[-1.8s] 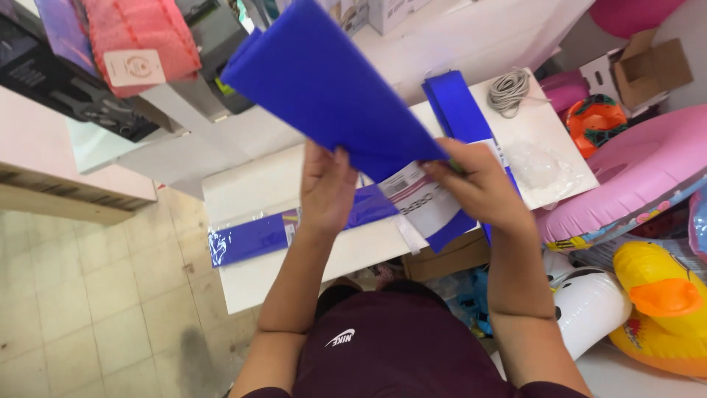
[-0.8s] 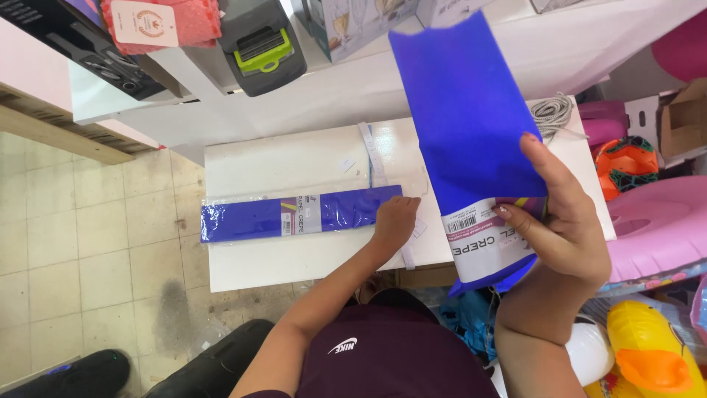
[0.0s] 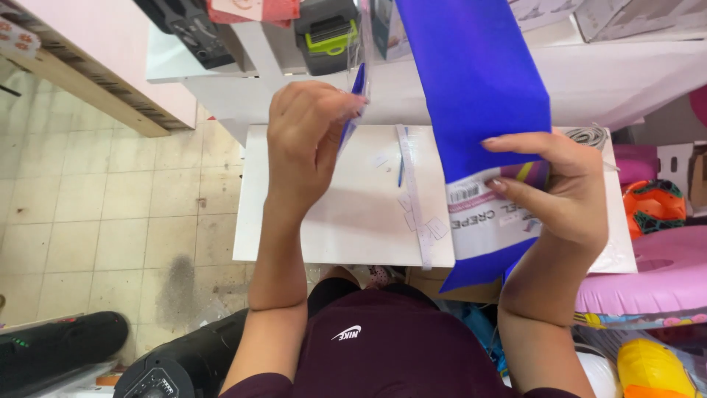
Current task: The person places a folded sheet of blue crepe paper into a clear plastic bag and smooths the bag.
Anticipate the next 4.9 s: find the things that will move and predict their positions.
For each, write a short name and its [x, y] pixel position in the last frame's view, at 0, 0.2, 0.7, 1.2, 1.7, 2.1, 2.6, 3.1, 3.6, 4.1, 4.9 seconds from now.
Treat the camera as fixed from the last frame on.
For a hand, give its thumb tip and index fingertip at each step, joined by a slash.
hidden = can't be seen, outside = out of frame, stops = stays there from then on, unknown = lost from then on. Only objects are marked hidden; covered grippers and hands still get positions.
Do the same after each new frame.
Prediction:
folded blue crepe paper sheet with label: [492, 160] [445, 182] [368, 216] [350, 189] [369, 191] [399, 208] [430, 197] [483, 207] [481, 185] [467, 216] [410, 186]
clear plastic bag containing blue crepe paper: [353, 111] [325, 161] [221, 198] [219, 201] [238, 224] [259, 229] [283, 219] [265, 194] [272, 190] [257, 181] [217, 206]
left hand: [342, 107]/[361, 108] [305, 133]/[349, 123] [328, 185]/[336, 190] [281, 158]/[272, 161] [293, 156]/[324, 139] [296, 151]/[341, 140] [320, 161]/[366, 133] [335, 150]/[377, 88] [352, 162]/[404, 106] [379, 189]/[400, 119] [386, 181]/[395, 137]
right hand: [488, 183]/[495, 144] [456, 155]/[433, 144] [347, 167]/[342, 143] [339, 156]/[333, 163] [361, 173]/[356, 173] [385, 180]/[381, 162] [471, 236]/[436, 197] [514, 199]/[453, 201] [471, 159]/[444, 183] [479, 178]/[444, 227] [462, 159]/[434, 185]

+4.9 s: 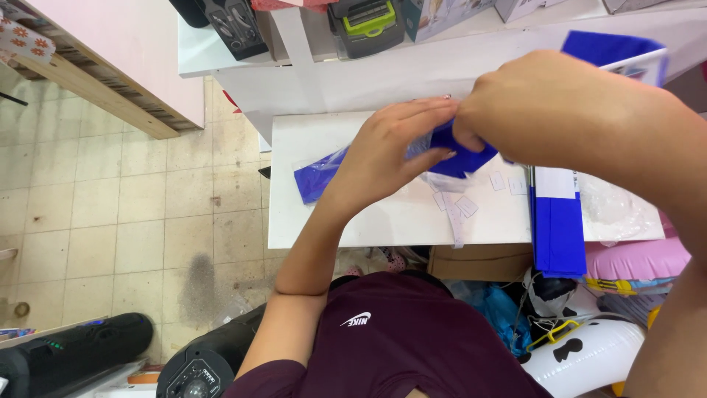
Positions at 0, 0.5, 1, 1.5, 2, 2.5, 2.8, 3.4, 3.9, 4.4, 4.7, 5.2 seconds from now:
folded blue crepe paper sheet with label: [475, 157] [481, 140] [493, 170] [452, 164] [454, 177] [456, 172] [458, 191] [436, 214] [413, 117] [447, 131] [426, 148] [429, 151]
clear plastic bag containing blue crepe paper: [340, 171] [361, 160] [370, 185] [364, 194] [373, 196] [366, 204] [377, 212] [370, 215] [365, 195] [358, 195] [353, 193] [361, 209]
left hand: [450, 154]/[460, 111] [390, 110]/[395, 99] [424, 135]/[435, 109] [396, 132]/[408, 123] [424, 148]/[422, 111] [406, 146]/[414, 116] [424, 166]/[421, 108] [412, 192]/[413, 168] [373, 150]/[372, 133] [378, 148]/[382, 123] [374, 150]/[378, 121] [395, 148]/[391, 104]
right hand: [529, 126]/[499, 154] [511, 156]/[482, 108] [458, 147]/[493, 130] [467, 142]/[480, 110] [428, 138]/[444, 121] [475, 140]/[464, 131] [438, 154]/[436, 140] [440, 167]/[435, 179] [437, 154]/[473, 93] [436, 154]/[468, 162] [414, 169]/[433, 162] [443, 137]/[479, 123]

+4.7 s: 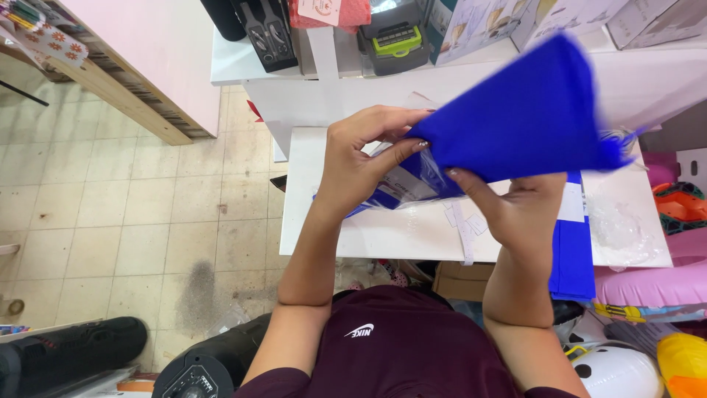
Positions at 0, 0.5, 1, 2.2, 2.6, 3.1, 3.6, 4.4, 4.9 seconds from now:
folded blue crepe paper sheet with label: [470, 144] [479, 143] [466, 147] [435, 188] [417, 183] [384, 175] [390, 180] hidden hidden
clear plastic bag containing blue crepe paper: [400, 182] [418, 187] [434, 180] [446, 178] [429, 173] [393, 173] [392, 181] [369, 205] [350, 219]
left hand: [422, 142]/[430, 114] [452, 136]/[454, 94] [453, 127]/[447, 91] [439, 167]/[370, 38] [427, 148]/[435, 111] [401, 148]/[411, 118] [418, 142]/[424, 116] [455, 154]/[461, 157] [482, 180]/[475, 177]
right hand: [453, 166]/[473, 160] [487, 134]/[524, 120] [500, 125]/[537, 108] [504, 117]/[521, 141] [497, 134]/[545, 86] [445, 160]/[453, 168] [461, 150]/[454, 150] [470, 168]/[470, 164] [482, 183]/[484, 172]

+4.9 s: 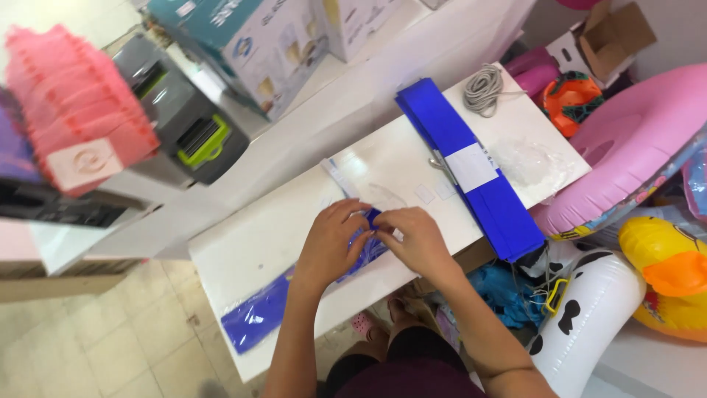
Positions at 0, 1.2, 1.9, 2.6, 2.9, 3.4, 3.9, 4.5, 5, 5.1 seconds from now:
folded blue crepe paper sheet with label: [472, 168] [473, 158] [473, 153] [471, 142] [447, 139] [394, 222] [337, 264] [354, 261] [397, 280] [404, 273]
left hand: [371, 233]/[364, 233] [471, 167]/[448, 142] [463, 153]/[448, 138] [450, 152]/[425, 130] [439, 145]/[415, 131] [356, 197]/[369, 183] [304, 263]/[283, 224] [320, 282]/[301, 231] [382, 343]/[351, 247] [373, 335]/[375, 294]
right hand: [374, 233]/[370, 223] [480, 163]/[480, 155] [474, 149]/[478, 136] [482, 133]/[480, 119] [458, 146]/[447, 129] [412, 235]/[404, 205] [392, 297]/[387, 280] [383, 296]/[377, 288] [421, 259]/[423, 243] [438, 256]/[446, 235]

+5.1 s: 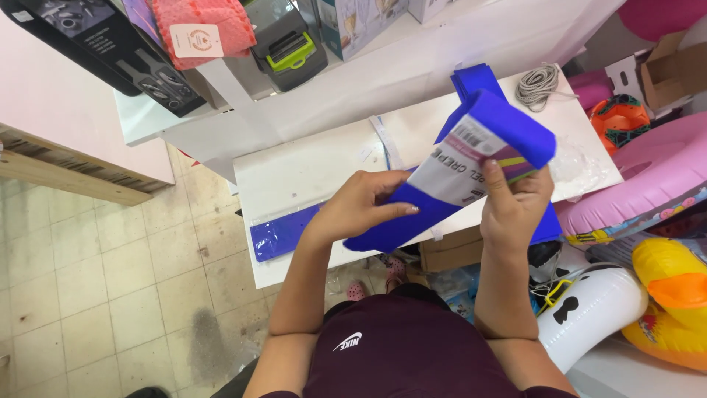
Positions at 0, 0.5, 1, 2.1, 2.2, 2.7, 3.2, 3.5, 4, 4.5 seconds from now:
clear plastic bag containing blue crepe paper: [317, 221] [317, 221] [317, 221] [317, 221] [317, 221] [317, 221] [317, 221] [317, 221] [372, 136] [372, 107]
folded blue crepe paper sheet with label: [455, 171] [474, 153] [406, 182] [479, 125] [486, 123] [494, 149] [476, 161] [476, 158] [449, 142] [506, 126]
left hand: [417, 213]/[427, 182] [403, 191]/[404, 170] [398, 163]/[404, 167] [445, 141]/[451, 147] [449, 140]/[454, 146] [426, 164]/[429, 159] [434, 179]/[433, 167] [438, 182]/[427, 159] [407, 157]/[411, 155] [341, 106]/[357, 104]
right hand: [489, 157]/[500, 142] [469, 156]/[480, 146] [412, 207]/[412, 156] [469, 145]/[489, 127] [477, 139]/[498, 124] [482, 160]/[499, 152] [464, 169]/[476, 163] [465, 165]/[477, 159] [446, 148]/[457, 138] [510, 139]/[517, 125]

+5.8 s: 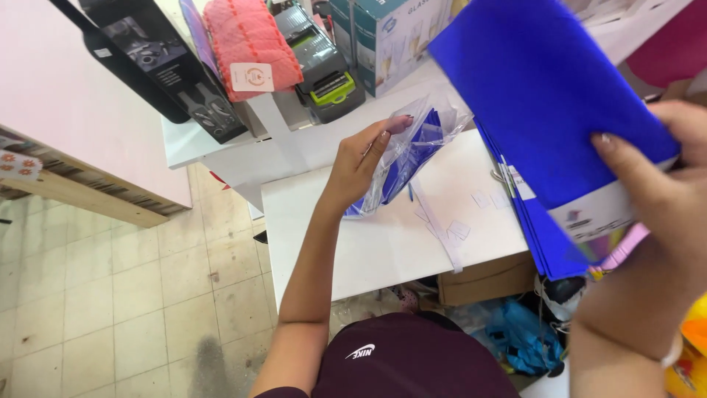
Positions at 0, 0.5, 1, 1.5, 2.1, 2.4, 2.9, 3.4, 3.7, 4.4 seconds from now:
clear plastic bag containing blue crepe paper: [392, 166] [391, 173] [383, 152] [399, 205] [405, 194] [392, 199] [383, 197] [378, 192] stops
folded blue crepe paper sheet with label: [569, 149] [511, 141] [458, 201] [466, 241] [524, 241] [626, 185] [586, 194] [543, 190] [522, 200] [545, 205]
left hand: [388, 132]/[409, 120] [390, 131]/[407, 127] [373, 139]/[384, 129] [412, 163]/[419, 170] [424, 192]/[438, 153] [443, 185]/[441, 137] [449, 184]/[437, 130] [446, 186]/[432, 130] [426, 182]/[431, 134] [413, 190]/[427, 140]
right hand: [598, 137]/[619, 124] [504, 103]/[520, 108] [423, 195]/[402, 147] [443, 224]/[440, 216] [501, 216]/[470, 175] [597, 119]/[585, 112] [524, 121]/[538, 138] [479, 135]/[485, 148] [461, 145]/[481, 164] [490, 146]/[499, 167]

